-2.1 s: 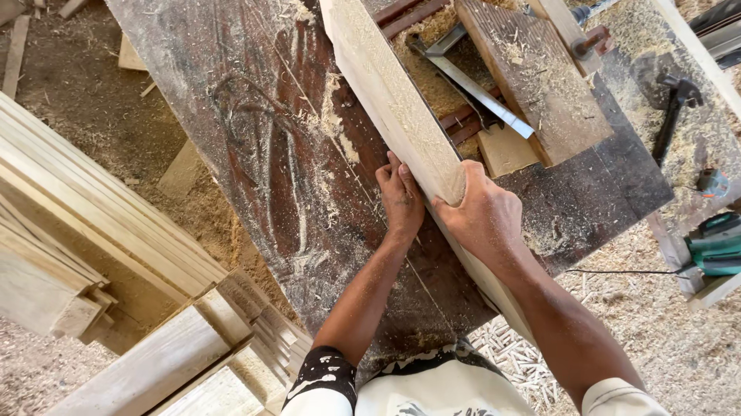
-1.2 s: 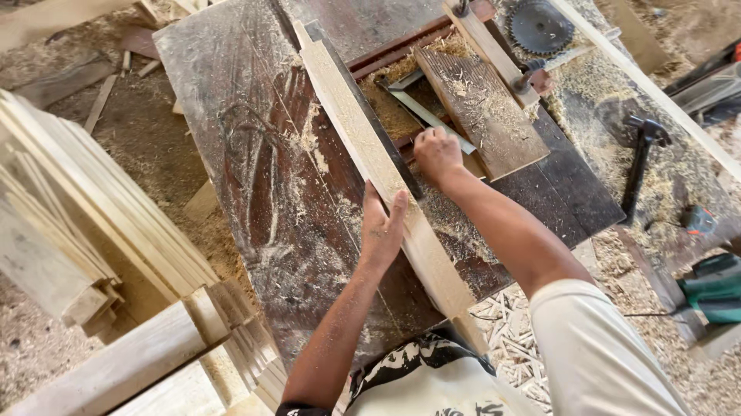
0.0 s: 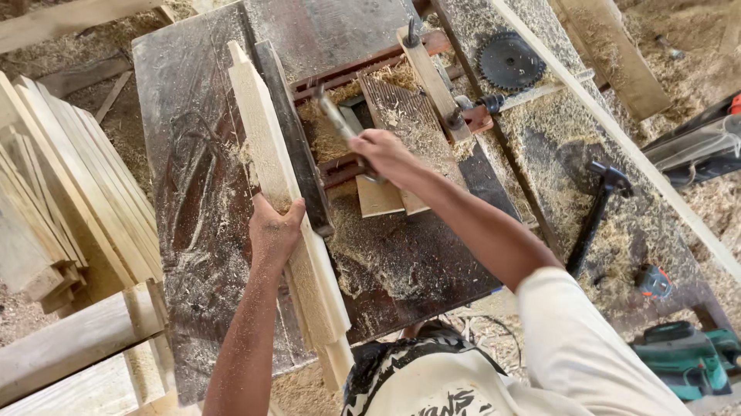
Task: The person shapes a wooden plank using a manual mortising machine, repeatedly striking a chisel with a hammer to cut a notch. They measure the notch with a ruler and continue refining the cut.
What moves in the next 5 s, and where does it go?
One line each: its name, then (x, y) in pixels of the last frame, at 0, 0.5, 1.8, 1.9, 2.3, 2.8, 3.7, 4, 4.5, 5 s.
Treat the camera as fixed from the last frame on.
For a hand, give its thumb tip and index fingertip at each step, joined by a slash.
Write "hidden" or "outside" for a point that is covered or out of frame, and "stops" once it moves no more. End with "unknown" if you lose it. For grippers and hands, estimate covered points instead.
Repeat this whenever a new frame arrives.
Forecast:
metal wrench: (345, 129) (500, 121) (505, 107) (505, 109) (510, 130) (503, 57) (432, 61) (428, 63) (409, 60) (381, 136)
left hand: (299, 202)/(276, 201) (299, 203)/(275, 203) (299, 210)/(276, 209) (301, 209)/(279, 210) (300, 209)/(275, 209) (299, 213)/(278, 215) (300, 216)/(277, 218) (301, 215)/(279, 222) (291, 222)/(272, 225) (297, 209)/(277, 208)
right hand: (345, 141)/(351, 154) (508, 131)/(532, 150) (497, 113)/(538, 106) (496, 114)/(537, 109) (504, 135)/(540, 144) (510, 56)/(530, 64) (434, 67)/(439, 77) (432, 58)/(424, 64) (410, 65)/(407, 73) (387, 135)/(384, 145)

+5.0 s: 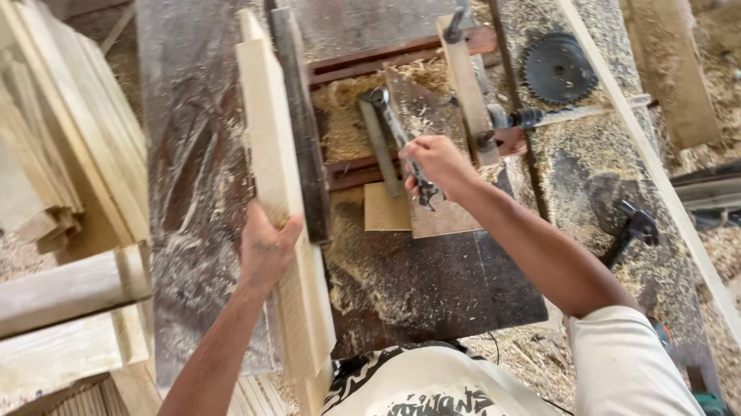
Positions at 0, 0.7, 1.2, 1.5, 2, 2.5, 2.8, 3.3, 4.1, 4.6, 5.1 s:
brown slotted featherboard: (431, 129) (429, 163) (436, 163) (448, 208) (328, 249) (294, 224) (283, 222) (192, 243) (221, 215) (233, 213) (234, 215)
metal wrench: (402, 141) (352, 141) stops
left hand: (297, 216)/(276, 209) (299, 206)/(279, 198) (258, 200)/(286, 190) (296, 267)/(299, 231) (303, 282)/(295, 236) (206, 121)/(175, 98) (157, 189)/(210, 180) (207, 195)/(210, 208) (263, 221)/(232, 165) (268, 237)/(243, 172) (273, 229)/(235, 163)
right hand: (408, 147)/(404, 157) (457, 184)/(476, 179) (473, 179)/(485, 205) (493, 268)/(481, 246) (360, 348)/(359, 313) (311, 320)/(326, 305) (298, 319)/(290, 325) (191, 329)/(216, 300) (208, 345)/(234, 318) (175, 398)/(192, 366) (378, 319)/(385, 312)

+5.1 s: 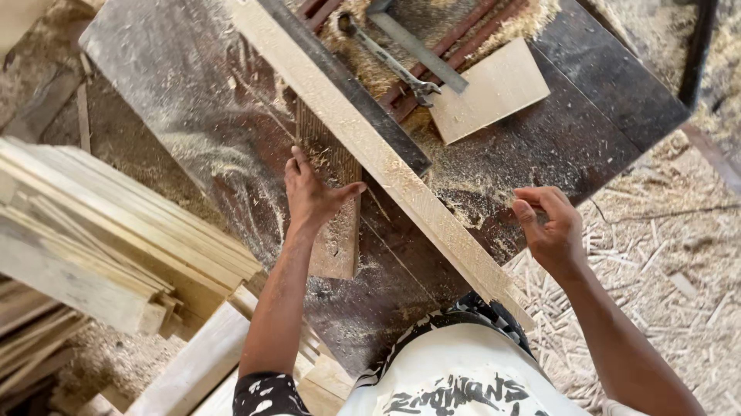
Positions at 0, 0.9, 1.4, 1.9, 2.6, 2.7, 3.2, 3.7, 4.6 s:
brown slotted featherboard: (332, 185) (330, 180) (334, 189) (334, 190) (329, 205) stops
black claw hammer: (699, 46) (699, 46) (699, 46) (699, 46) (699, 46) (699, 46) hidden hidden outside
left hand: (364, 186)/(290, 147) (364, 183)/(288, 141) (362, 183)/(296, 141) (363, 185)/(298, 143) (340, 170)/(337, 149) (345, 185)/(306, 142) (336, 191)/(283, 142) (356, 184)/(286, 143) (355, 181)/(299, 132)
right hand: (520, 205)/(520, 197) (519, 202)/(521, 191) (518, 204)/(522, 194) (516, 205)/(520, 193) (714, 96)/(719, 96) (706, 90)/(717, 76) (654, 77)/(667, 60) (680, 123)/(698, 109) (489, 385)/(480, 376)

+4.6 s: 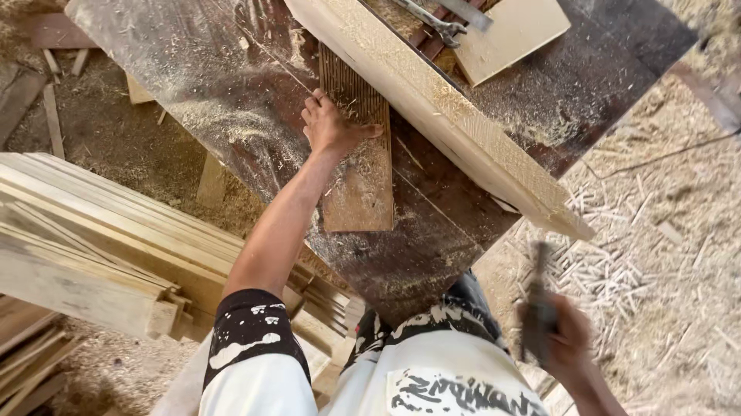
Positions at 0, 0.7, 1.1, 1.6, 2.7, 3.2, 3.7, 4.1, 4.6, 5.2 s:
black claw hammer: (537, 306) (290, 253) (289, 167) (312, 208) (363, 167) (356, 159) (361, 159) (367, 158) (381, 180) (378, 204)
left hand: (381, 133)/(318, 88) (384, 138)/(328, 97) (384, 140)/(327, 97) (384, 140)/(328, 100) (378, 126)/(331, 103) (378, 126)/(333, 104) (378, 125)/(330, 102) (377, 119)/(336, 100) (370, 121)/(340, 112) (370, 117)/(340, 107)
right hand: (544, 311)/(532, 305) (330, 278)/(327, 262) (312, 226)/(324, 216) (322, 234)/(323, 225) (397, 207)/(404, 192) (391, 201)/(398, 191) (397, 203)/(410, 194) (399, 201)/(413, 193) (411, 229)/(417, 222) (421, 242)/(423, 226)

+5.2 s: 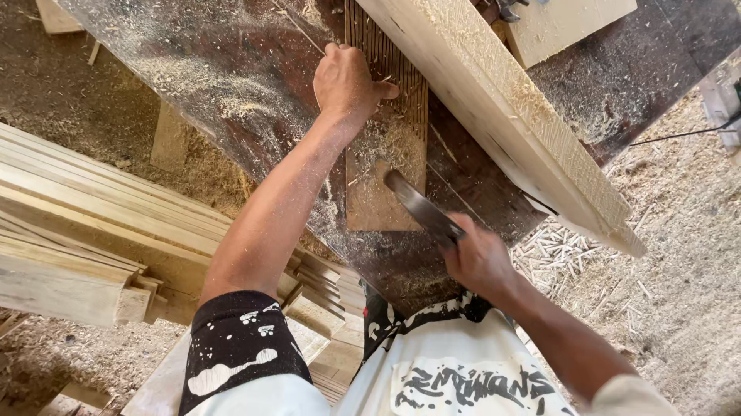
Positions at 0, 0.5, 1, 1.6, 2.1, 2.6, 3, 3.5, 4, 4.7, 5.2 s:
black claw hammer: (428, 214) (405, 190) (396, 181) (468, 243) (458, 279) (434, 226) (438, 220) (473, 194) (441, 189) (442, 173) (438, 164)
left hand: (392, 90)/(355, 74) (391, 90)/(351, 70) (391, 87)/(348, 67) (393, 90)/(355, 73) (393, 89)/(349, 72) (390, 87)/(354, 71) (391, 91)/(355, 73) (391, 94)/(349, 70) (396, 92)/(349, 63) (399, 77)/(351, 43) (401, 78)/(349, 34)
right hand: (447, 239)/(449, 221) (418, 205)/(421, 192) (414, 209)/(425, 197) (480, 269)/(482, 264) (455, 268)/(462, 255) (457, 261)/(464, 237) (456, 251)/(466, 242) (463, 214)/(466, 212) (456, 219)/(470, 211) (444, 207)/(455, 201) (435, 192)/(439, 187)

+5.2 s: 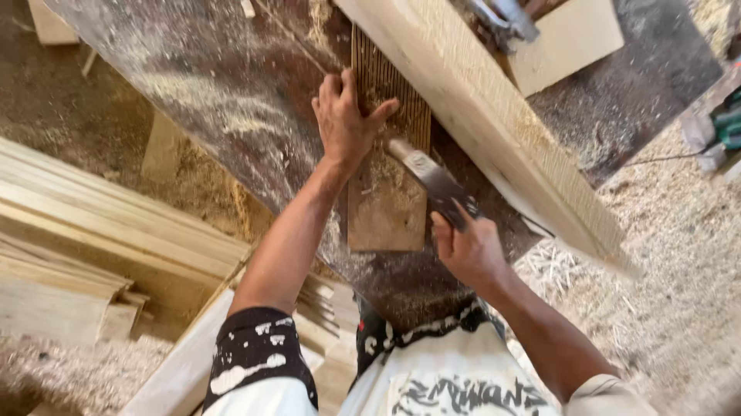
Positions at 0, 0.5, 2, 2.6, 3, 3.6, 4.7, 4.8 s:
long pale wooden plank with tenon ends: (475, 102) (475, 102) (475, 102) (475, 102) (475, 102) (475, 102) (491, 107) (483, 103)
black claw hammer: (438, 186) (419, 182) (499, 340) (506, 315) (560, 335) (644, 270) (694, 96) (694, 96)
left hand: (403, 103)/(354, 60) (401, 99)/(354, 63) (411, 180)/(354, 120) (419, 189)/(366, 127) (471, 250)/(464, 252) (475, 218)/(466, 224) (561, 171)/(500, 155) (557, 172)/(495, 153)
right hand: (435, 214)/(439, 208) (423, 205)/(438, 193) (486, 341)/(500, 327) (506, 334)/(508, 330) (537, 327)/(539, 336) (623, 274)/(627, 271) (639, 175)/(644, 151) (640, 201)/(639, 175)

